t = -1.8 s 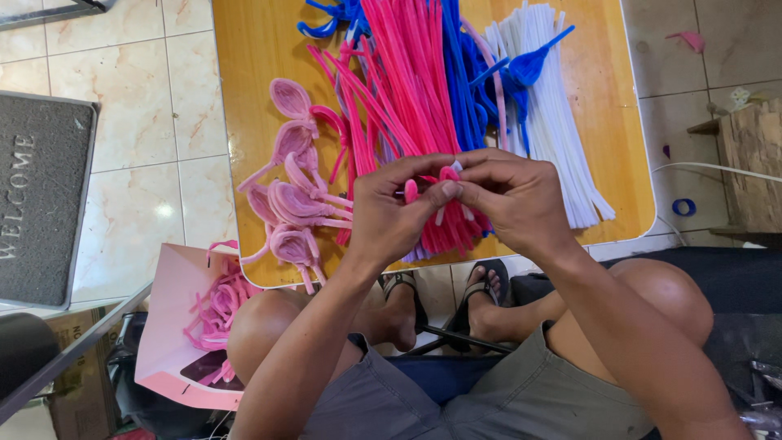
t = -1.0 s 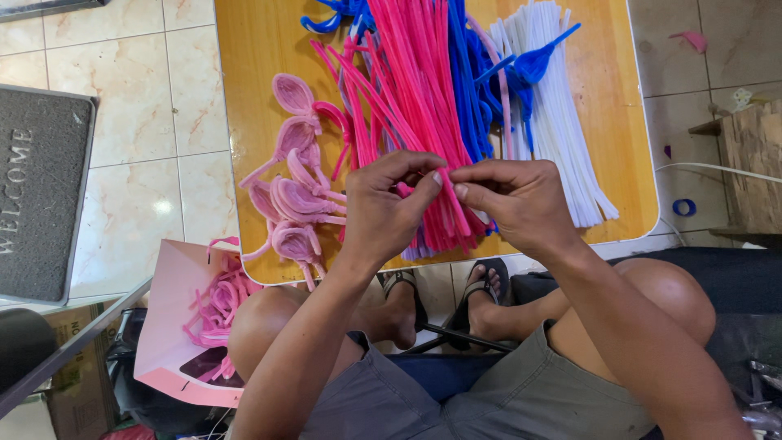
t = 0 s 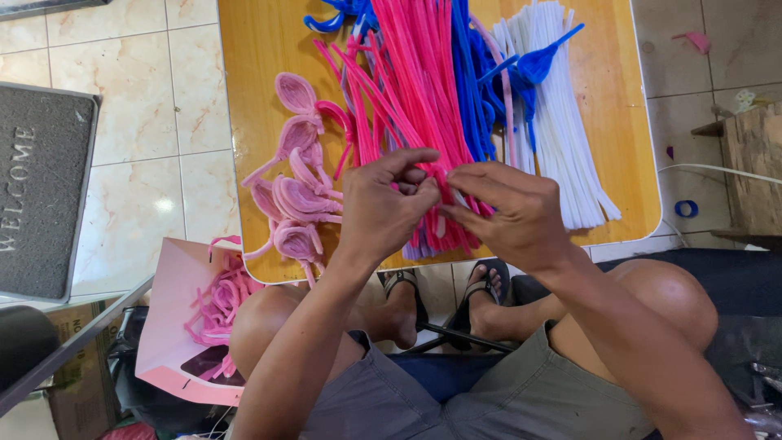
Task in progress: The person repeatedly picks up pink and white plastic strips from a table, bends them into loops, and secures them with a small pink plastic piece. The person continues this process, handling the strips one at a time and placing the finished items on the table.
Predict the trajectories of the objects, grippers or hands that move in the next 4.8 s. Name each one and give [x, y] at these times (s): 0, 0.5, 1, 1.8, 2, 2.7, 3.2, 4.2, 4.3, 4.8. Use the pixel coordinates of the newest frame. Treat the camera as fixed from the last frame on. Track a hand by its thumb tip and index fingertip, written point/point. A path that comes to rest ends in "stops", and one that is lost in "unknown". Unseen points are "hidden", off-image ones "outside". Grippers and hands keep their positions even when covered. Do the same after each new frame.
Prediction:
pink and white pipe cleaner bundle: [445, 196] [446, 195] [418, 169] [445, 174] [450, 167] [465, 172] [464, 184] [462, 231] [461, 230] [453, 220]
left hand: [431, 183]/[437, 158] [443, 169]/[452, 147] [401, 151]/[401, 124] [433, 163]/[420, 129] [447, 173]/[440, 145] [457, 191]/[464, 152] [454, 180]/[452, 163] [450, 184]/[446, 172] [457, 193]/[453, 171] [436, 165]/[428, 148]
right hand: [445, 199]/[442, 180] [447, 185]/[448, 175] [442, 210]/[433, 175] [441, 192]/[455, 172] [447, 177]/[454, 154] [456, 172]/[462, 167] [457, 175]/[463, 166] [431, 235]/[436, 233] [441, 227]/[446, 225] [439, 248]/[439, 248]

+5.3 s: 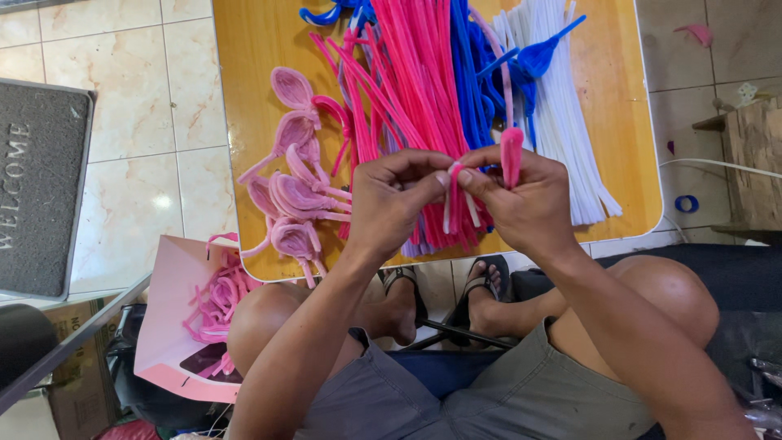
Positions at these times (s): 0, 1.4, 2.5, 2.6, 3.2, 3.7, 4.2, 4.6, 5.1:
pink and white pipe cleaner bundle: [462, 181] [456, 165] [456, 212] [448, 212] [449, 198] [455, 205] [467, 199] [461, 196] [468, 200]
left hand: [452, 176]/[449, 156] [423, 154]/[415, 132] [449, 196]/[456, 177] [439, 195]/[448, 177] [453, 185]/[456, 169] [461, 217]/[480, 205] [460, 201]/[484, 219] [452, 197]/[448, 223] [457, 217]/[481, 223]
right hand: [461, 171]/[464, 166] [473, 170]/[487, 178] [479, 168]/[459, 182] [481, 189]/[462, 189] [462, 214]/[455, 177] [478, 184]/[476, 194] [502, 197]/[493, 184] [492, 214]/[481, 187] [499, 189]/[486, 184]

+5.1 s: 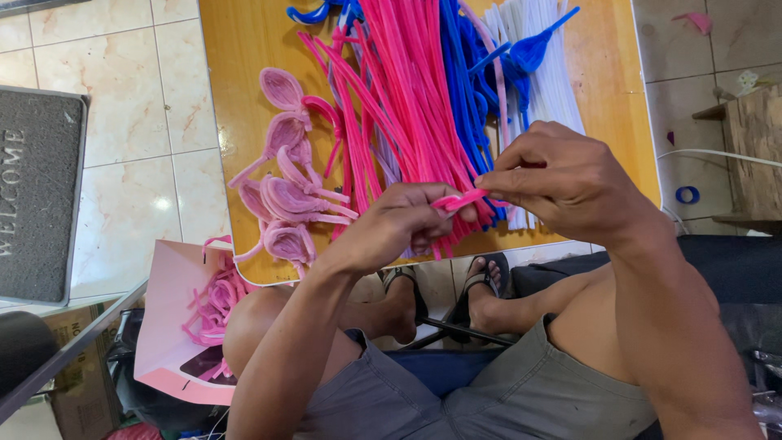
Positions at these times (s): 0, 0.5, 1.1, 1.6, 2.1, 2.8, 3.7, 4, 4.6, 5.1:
pink and white pipe cleaner bundle: [462, 199] [476, 205] [478, 204] [461, 200] [455, 217] [453, 208] [460, 195] [463, 193] [455, 189] [446, 187]
left hand: [451, 217]/[475, 222] [465, 213]/[489, 223] [469, 204]/[457, 242] [452, 199]/[455, 230] [450, 213]/[442, 244] [449, 200]/[445, 236] [451, 198]/[453, 190] [453, 205]/[458, 197] [458, 194]/[454, 183] [439, 190]/[439, 179]
right hand: [494, 187]/[479, 182] [503, 193]/[499, 185] [503, 196]/[507, 193] [472, 201]/[465, 204] [466, 211]/[456, 214] [453, 201]/[454, 210] [473, 189]/[461, 188] [460, 197]/[460, 185] [460, 178]/[457, 187] [459, 189]/[461, 216]

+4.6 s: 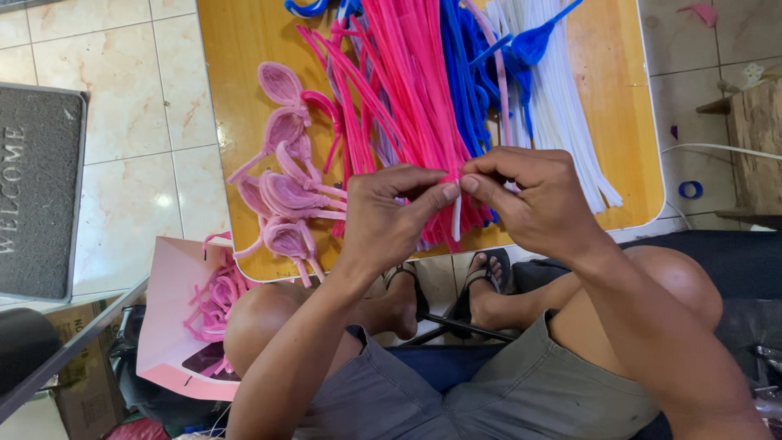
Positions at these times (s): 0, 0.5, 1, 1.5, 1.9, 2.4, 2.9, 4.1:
pink and white pipe cleaner bundle: [456, 183] [447, 182] [446, 174] [442, 170] [439, 171] [453, 194] [456, 193] [451, 185]
left hand: [459, 188]/[455, 177] [440, 185]/[440, 174] [445, 179]/[437, 172] [436, 171]/[430, 163] [435, 172]/[429, 166] [448, 192]/[447, 192] [459, 195]/[454, 200] [444, 196]/[445, 182]
right hand: [461, 173]/[458, 182] [460, 183]/[462, 211] [459, 185]/[456, 185] [440, 185]/[460, 175] [441, 192]/[444, 187] [458, 193]/[471, 218] [462, 207]/[460, 207] [448, 194]/[457, 217]

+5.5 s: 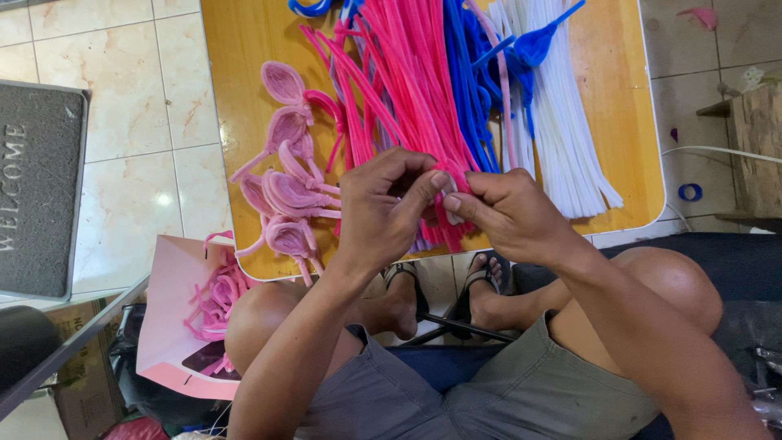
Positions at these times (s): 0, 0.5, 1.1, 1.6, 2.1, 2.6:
left hand: [446, 171]/[441, 176] [447, 178]/[434, 200] [447, 183]/[435, 177] [445, 181]/[437, 167] [440, 173]/[431, 193] [404, 156]/[422, 152]
right hand: [449, 196]/[458, 220] [456, 192]/[460, 226] [446, 204]/[446, 224] [436, 212]/[435, 230] [441, 203]/[447, 236] [466, 198]/[440, 180]

